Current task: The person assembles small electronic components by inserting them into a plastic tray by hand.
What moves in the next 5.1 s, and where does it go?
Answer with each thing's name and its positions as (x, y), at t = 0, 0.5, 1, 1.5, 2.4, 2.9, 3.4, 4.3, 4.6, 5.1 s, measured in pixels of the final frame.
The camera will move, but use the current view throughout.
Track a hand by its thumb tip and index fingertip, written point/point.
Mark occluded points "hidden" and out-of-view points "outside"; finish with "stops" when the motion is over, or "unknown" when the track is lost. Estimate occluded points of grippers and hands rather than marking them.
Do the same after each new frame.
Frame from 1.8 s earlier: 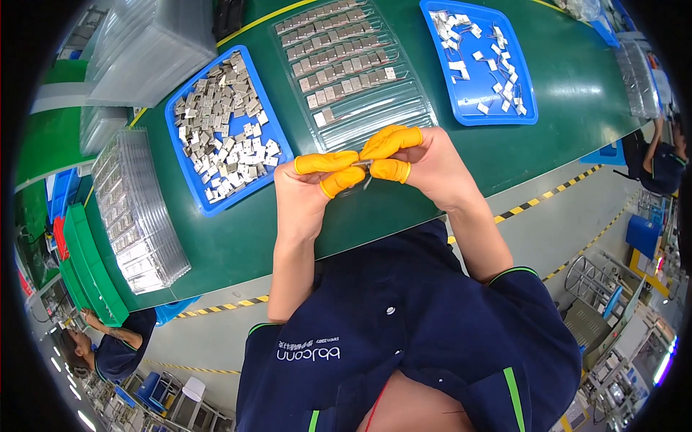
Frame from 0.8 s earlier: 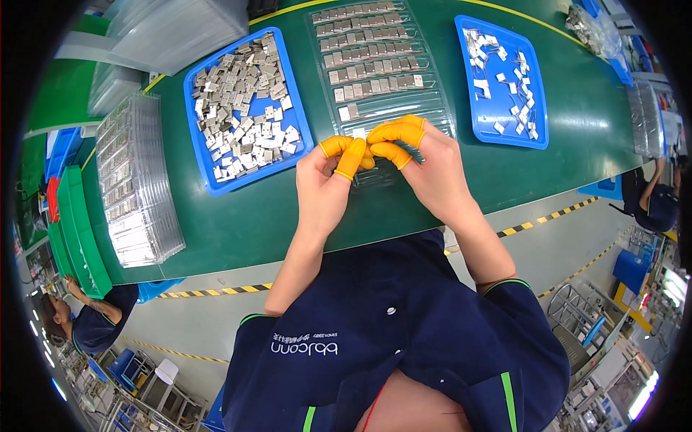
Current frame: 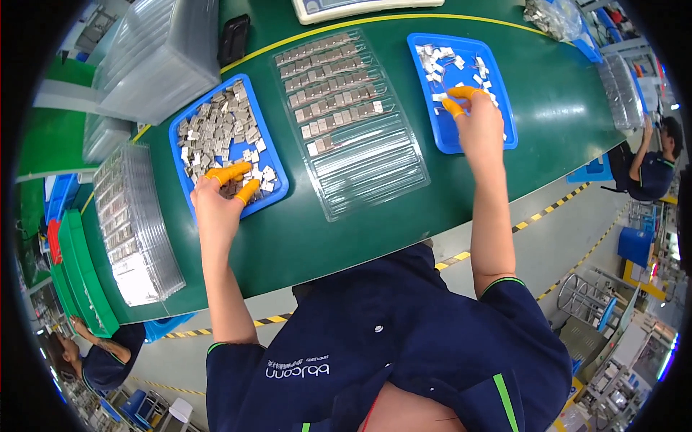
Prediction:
small metal shell: hidden hidden (263, 168) (346, 163) (356, 190) (375, 208) (360, 161) (339, 146) (338, 139) (338, 138)
white component with wire leads: hidden hidden (438, 97) (368, 146) (374, 191) (383, 207) hidden hidden hidden hidden
left hand: (247, 182)/(237, 167) (260, 178)/(251, 167) (266, 173)/(260, 161) (335, 169)/(334, 153) (351, 199)/(348, 179) (368, 214)/(367, 195) (318, 172)/(319, 167) (264, 183)/(264, 183) (223, 188)/(217, 180) (243, 171)/(232, 157)
right hand: (453, 106)/(456, 95) (451, 108)/(464, 101) (437, 103)/(439, 90) (371, 153)/(361, 132) (384, 195)/(377, 177) (383, 213)/(375, 197) (374, 168)/(373, 152) (368, 149)/(359, 138) (363, 144)/(359, 131) (458, 114)/(468, 102)

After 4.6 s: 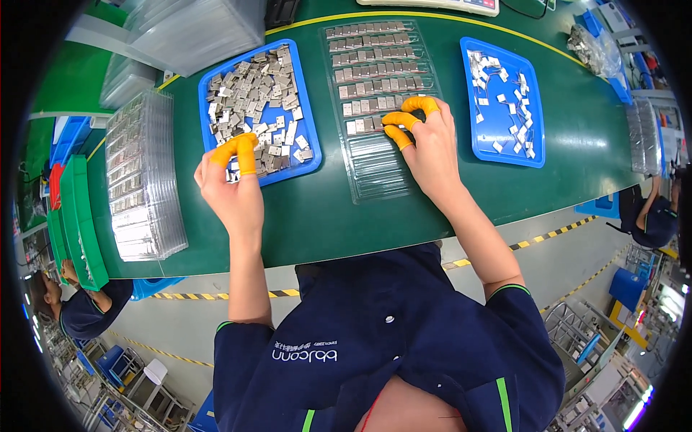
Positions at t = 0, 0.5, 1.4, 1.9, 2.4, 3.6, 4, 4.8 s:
small metal shell: hidden hidden (307, 135) (359, 149) (372, 160) (377, 172) (382, 184) (385, 121)
white component with wire leads: hidden hidden (483, 111) (371, 147) (386, 161) (389, 175) hidden hidden
left hand: (249, 152)/(244, 142) (269, 138)/(260, 123) (295, 143)/(296, 130) (355, 161)/(340, 131) (366, 168)/(366, 146) (370, 183)/(368, 167) (371, 193)/(373, 175) (251, 158)/(239, 139)
right hand: (397, 133)/(395, 120) (490, 123)/(501, 114) (488, 127)/(487, 113) (380, 157)/(376, 143) (398, 168)/(396, 155) (397, 181)/(393, 165) (388, 194)/(385, 176) (448, 104)/(457, 87)

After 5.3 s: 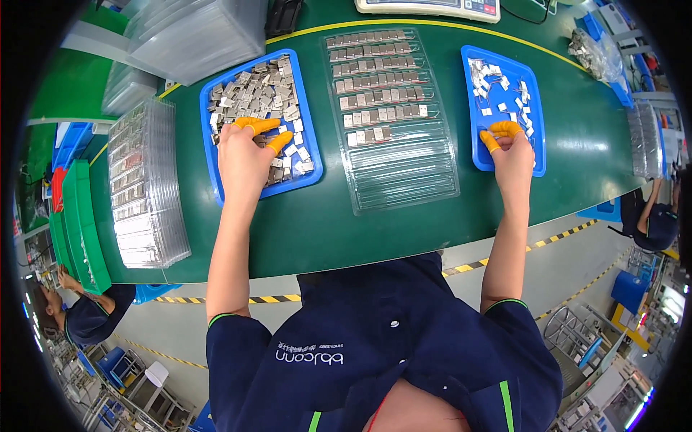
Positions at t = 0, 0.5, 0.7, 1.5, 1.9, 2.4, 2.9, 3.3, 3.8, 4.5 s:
small metal shell: hidden (283, 116) (308, 131) (347, 142) (350, 141) (357, 156) (374, 185) (386, 146) (394, 131) (398, 132)
white component with wire leads: hidden (499, 118) (470, 123) (359, 148) (360, 151) (369, 162) (382, 190) hidden hidden hidden
left hand: (274, 139)/(263, 124) (288, 132)/(282, 118) (301, 145)/(290, 122) (332, 154)/(327, 129) (336, 157)/(328, 131) (349, 165)/(345, 140) (358, 194)/(361, 169) (370, 168)/(366, 144) (306, 182)/(305, 164) (265, 156)/(257, 137)
right hand: (483, 141)/(495, 134) (497, 128)/(504, 114) (473, 136)/(474, 119) (365, 161)/(370, 141) (369, 165)/(375, 145) (379, 174)/(386, 160) (377, 196)/(378, 174) (393, 161)/(395, 145) (415, 139)/(407, 129) (494, 123)/(498, 110)

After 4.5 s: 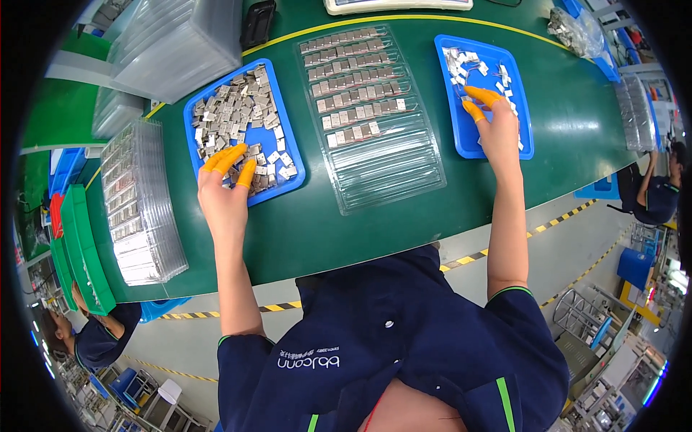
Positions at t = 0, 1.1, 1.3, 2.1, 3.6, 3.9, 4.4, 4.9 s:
small metal shell: hidden hidden hidden (365, 176) (373, 219) (392, 154) (382, 123) (382, 124)
left hand: (248, 168)/(238, 150) (287, 140)/(276, 133) (278, 141)/(268, 136) (359, 189)/(352, 170) (366, 231)/(363, 210) (346, 194)/(337, 171) (373, 174)/(370, 130) (369, 172)/(367, 134)
right hand: (474, 109)/(476, 96) (496, 106)/(499, 94) (505, 95)/(506, 88) (390, 168)/(390, 149) (377, 231)/(376, 211) (403, 158)/(403, 142) (399, 124)/(395, 113) (396, 137)/(393, 129)

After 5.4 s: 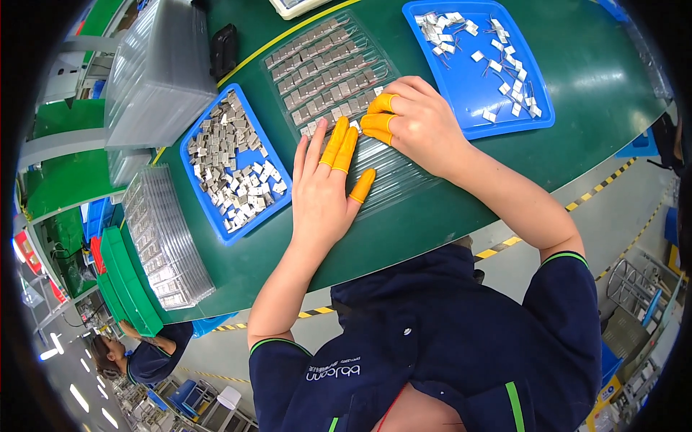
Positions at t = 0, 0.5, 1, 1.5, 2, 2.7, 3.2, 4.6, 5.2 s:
small metal shell: hidden hidden hidden hidden hidden (251, 142) (309, 128) (341, 152) (344, 151)
white component with wire leads: hidden hidden hidden hidden hidden (469, 49) (420, 45) (339, 157) (343, 152)
left hand: (367, 172)/(352, 131) (364, 170)/(348, 129) (250, 174)/(233, 149) (250, 185)/(237, 163) (241, 168)/(227, 163) (236, 159)/(233, 147) (296, 146)/(296, 131) (328, 170)/(324, 152) (330, 171)/(327, 152)
right hand: (381, 130)/(377, 117) (385, 108)/(375, 96) (468, 48)/(470, 20) (474, 68)/(483, 26) (463, 67)/(456, 34) (480, 57)/(477, 43) (436, 54)/(424, 35) (352, 161)/(346, 145) (359, 157)/(355, 141)

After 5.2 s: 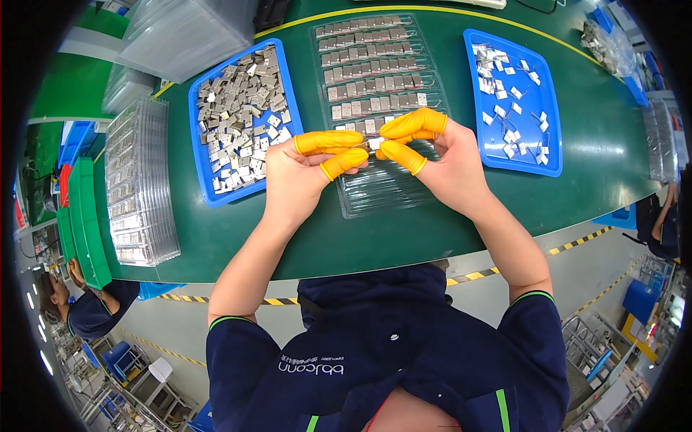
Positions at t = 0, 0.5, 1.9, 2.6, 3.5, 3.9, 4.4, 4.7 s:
small metal shell: (364, 144) (373, 175) (408, 143) (410, 118) stops
white component with wire leads: (375, 143) (383, 175) hidden hidden hidden hidden hidden hidden
small metal shell: hidden hidden hidden hidden hidden hidden (280, 127) (367, 160)
white component with wire leads: hidden hidden hidden hidden hidden (507, 97) (517, 95) (411, 153)
left hand: (355, 157)/(355, 138) (363, 180)/(367, 160) (392, 204)/(397, 189) (376, 228)/(383, 212) (271, 141)/(256, 131) (283, 139)/(268, 128) (275, 135)/(265, 126) (362, 169)/(348, 149)
right hand: (390, 152)/(391, 135) (383, 180)/(377, 158) (432, 153)/(430, 141) (435, 122)/(427, 108) (514, 104)/(520, 92) (514, 102)/(518, 92) (527, 109)/(532, 95) (428, 161)/(429, 141)

